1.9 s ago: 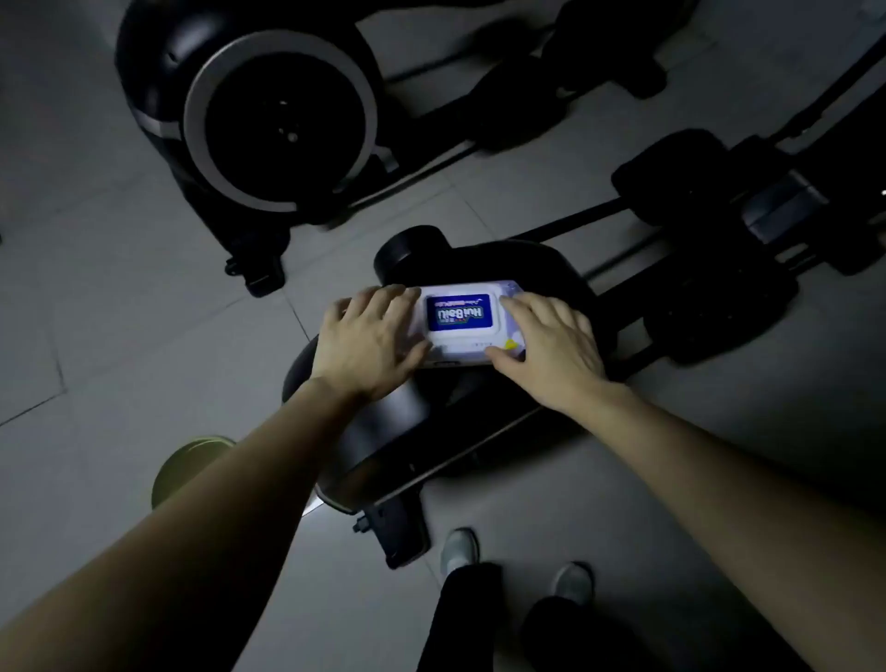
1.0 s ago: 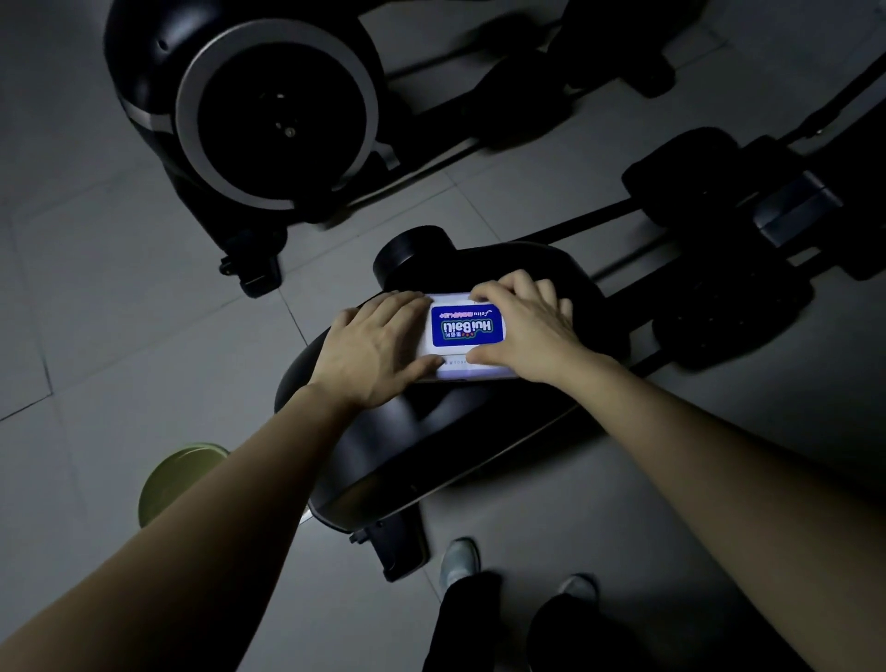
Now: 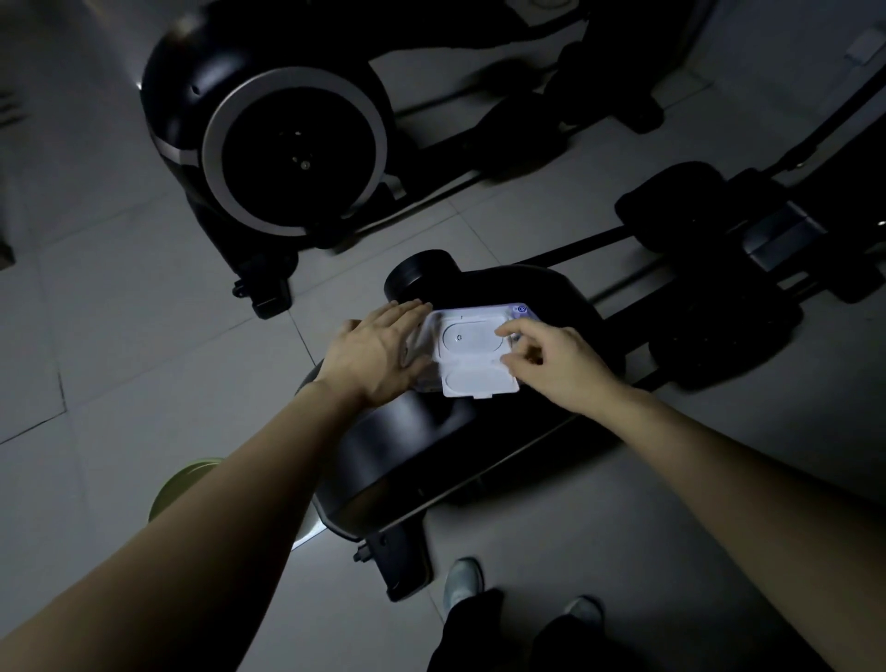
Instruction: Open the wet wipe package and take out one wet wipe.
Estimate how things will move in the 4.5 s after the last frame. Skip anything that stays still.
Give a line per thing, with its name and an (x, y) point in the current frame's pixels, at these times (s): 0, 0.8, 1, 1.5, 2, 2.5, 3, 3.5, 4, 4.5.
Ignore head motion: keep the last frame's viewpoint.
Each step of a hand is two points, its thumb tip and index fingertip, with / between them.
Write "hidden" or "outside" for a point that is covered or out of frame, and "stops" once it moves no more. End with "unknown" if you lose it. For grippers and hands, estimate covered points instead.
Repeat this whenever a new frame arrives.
white and purple wet wipe package: (469, 344) (467, 344) (465, 345) (470, 346) (489, 345) (489, 343) (491, 342) (493, 342) (490, 342) (499, 337)
white wet wipe: hidden hidden hidden hidden hidden hidden hidden (474, 331) (475, 325) (498, 213)
left hand: (433, 352)/(426, 296) (451, 369)/(431, 305) (450, 370)/(430, 306) (451, 370)/(430, 307) (473, 353)/(461, 313) (475, 336)/(469, 329) (472, 335)/(460, 333) (462, 327)/(453, 319) (466, 316)/(458, 312) (492, 205)/(474, 209)
right hand: (507, 361)/(500, 342) (475, 336)/(458, 327) (464, 335)/(447, 328) (484, 327)/(484, 326) (523, 335)/(519, 338) (513, 337)/(516, 338) (514, 338)/(515, 337) (517, 342)/(515, 337) (518, 340)/(514, 336) (551, 252)/(554, 242)

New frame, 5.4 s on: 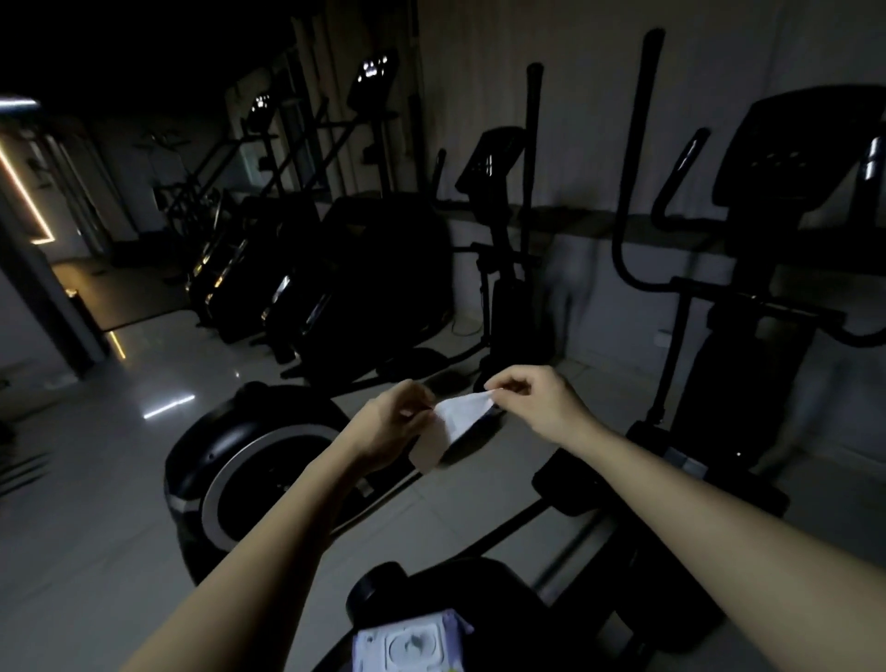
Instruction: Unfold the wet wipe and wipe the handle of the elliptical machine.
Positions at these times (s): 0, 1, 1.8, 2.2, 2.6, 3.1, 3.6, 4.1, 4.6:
white wet wipe: (446, 424) (585, 361) (585, 345) (605, 341) (617, 339) (612, 344) (613, 350) (640, 366) (735, 312)
left hand: (430, 413)/(432, 405) (548, 311)/(551, 308) (602, 296)/(584, 312) (591, 308)/(563, 303) (579, 304)/(575, 291) (581, 300)/(573, 278) (582, 309)/(571, 291) (606, 318)/(597, 300) (703, 273)/(695, 262)
right hand: (494, 393)/(487, 391) (603, 298)/(578, 287) (618, 302)/(600, 300) (656, 302)/(630, 301) (684, 308)/(664, 309) (651, 328)/(665, 320) (656, 334)/(685, 332) (701, 356)/(684, 326) (804, 304)/(797, 291)

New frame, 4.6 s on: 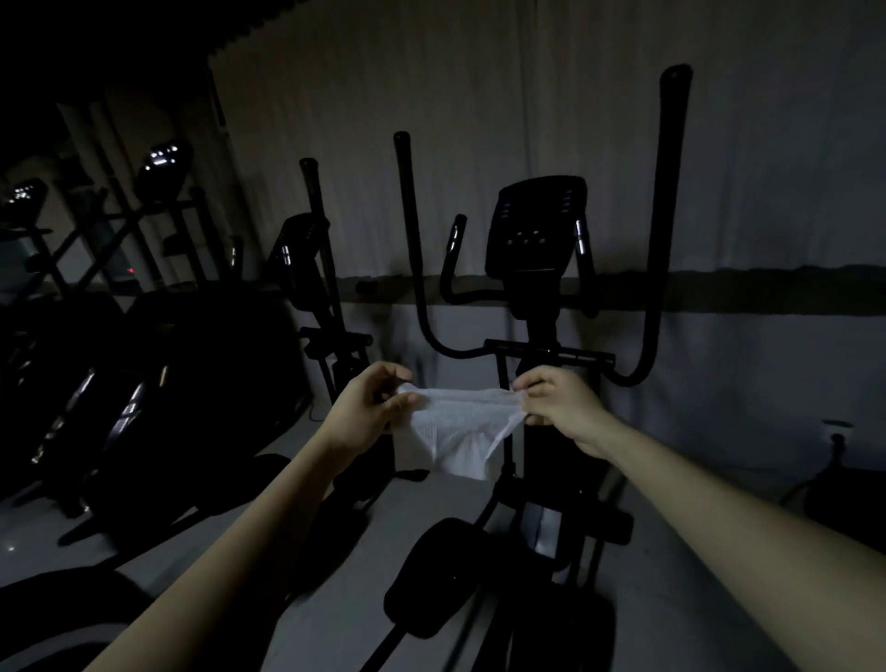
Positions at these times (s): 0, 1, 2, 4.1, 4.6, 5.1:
white wet wipe: (462, 428) (573, 283) (665, 166) (677, 104) (677, 109) (677, 129)
left hand: (418, 394)/(411, 381) (536, 262)/(541, 265) (638, 151)/(637, 139) (700, 75)/(670, 76) (687, 85)/(676, 94) (684, 118)/(675, 125)
right hand: (525, 404)/(515, 392) (610, 269)/(608, 248) (710, 141)/(709, 134) (713, 84)/(709, 69) (709, 102)/(699, 98) (699, 121)/(693, 117)

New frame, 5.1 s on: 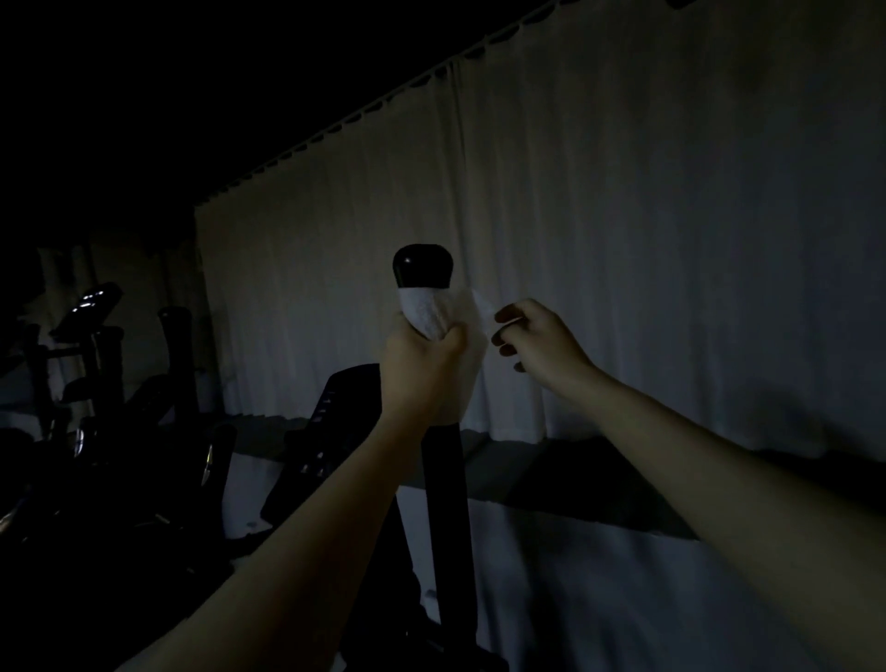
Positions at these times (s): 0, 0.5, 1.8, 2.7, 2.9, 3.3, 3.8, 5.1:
white wet wipe: (446, 346) (447, 366) (459, 453) (459, 499) (456, 484) (463, 527) (467, 553) (465, 534)
left hand: (456, 327)/(442, 338) (457, 340)/(444, 347) (469, 416)/(446, 413) (469, 485)/(450, 468) (467, 453)/(445, 442) (476, 515)/(452, 493) (477, 540)/(453, 514) (475, 501)/(453, 488)
right hand: (504, 326)/(493, 318) (504, 324)/(489, 321) (510, 348)/(497, 348) (514, 406)/(503, 402) (520, 410)/(515, 409) (526, 438)/(525, 435) (519, 478)/(517, 476) (533, 570)/(541, 578)

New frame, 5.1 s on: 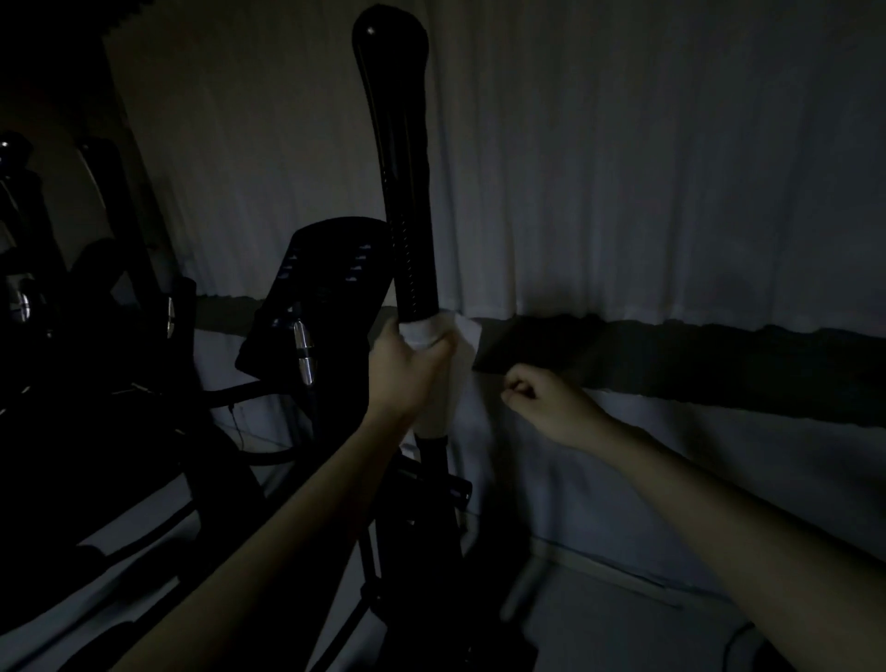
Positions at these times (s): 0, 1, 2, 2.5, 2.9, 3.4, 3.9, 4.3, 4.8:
white wet wipe: (439, 364) (443, 425) (331, 468) (284, 475) (243, 454) (242, 459) (278, 431) (248, 420) (255, 435)
left hand: (450, 333)/(427, 324) (456, 414)/(423, 385) (342, 411)/(339, 424) (274, 409)/(281, 426) (219, 394)/(241, 410) (219, 389)/(237, 397) (243, 417)/(254, 421) (215, 379)/(217, 402) (250, 402)/(249, 414)
right hand: (501, 395)/(508, 402) (497, 403)/(495, 404) (385, 408)/(397, 417) (318, 439)/(323, 445) (259, 392)/(253, 400) (249, 387)/(238, 395) (287, 369)/(285, 365) (292, 371)/(284, 364) (272, 387)/(278, 398)

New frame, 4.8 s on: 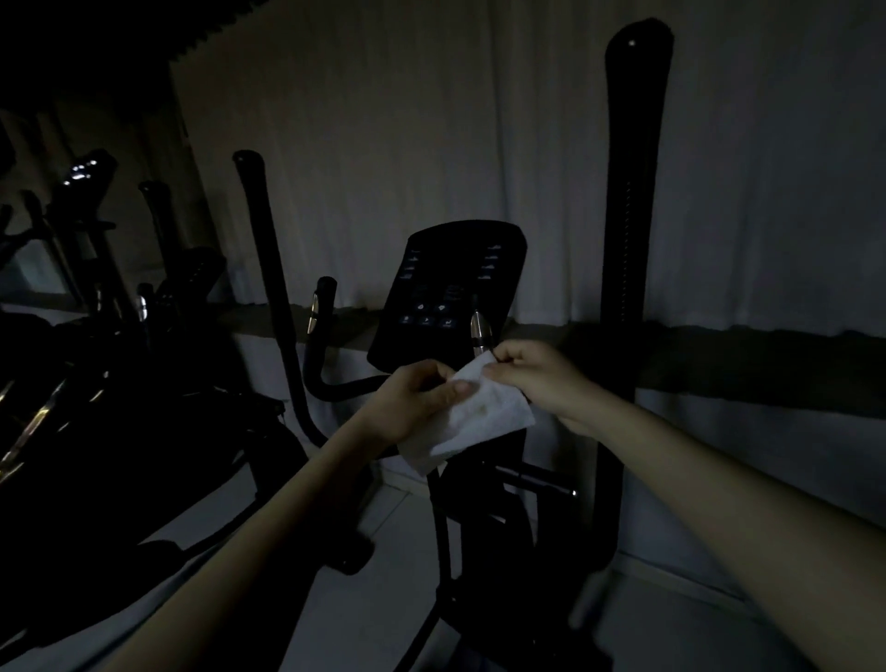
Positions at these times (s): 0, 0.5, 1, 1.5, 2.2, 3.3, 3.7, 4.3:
white wet wipe: (471, 413) (485, 344) (480, 324) (490, 324) (489, 324) (486, 337) (486, 345) (491, 356)
left hand: (469, 381)/(461, 394) (441, 325)/(441, 328) (453, 303)/(450, 307) (500, 310)/(481, 313) (495, 322)/(478, 324) (495, 337)/(473, 334) (504, 344)/(481, 348) (506, 353)/(478, 358)
right hand: (483, 369)/(488, 379) (522, 315)/(530, 332) (506, 312)/(515, 326) (520, 315)/(505, 325) (521, 309)/(516, 310) (587, 256)/(570, 208) (608, 266)/(584, 195) (616, 259)/(579, 201)

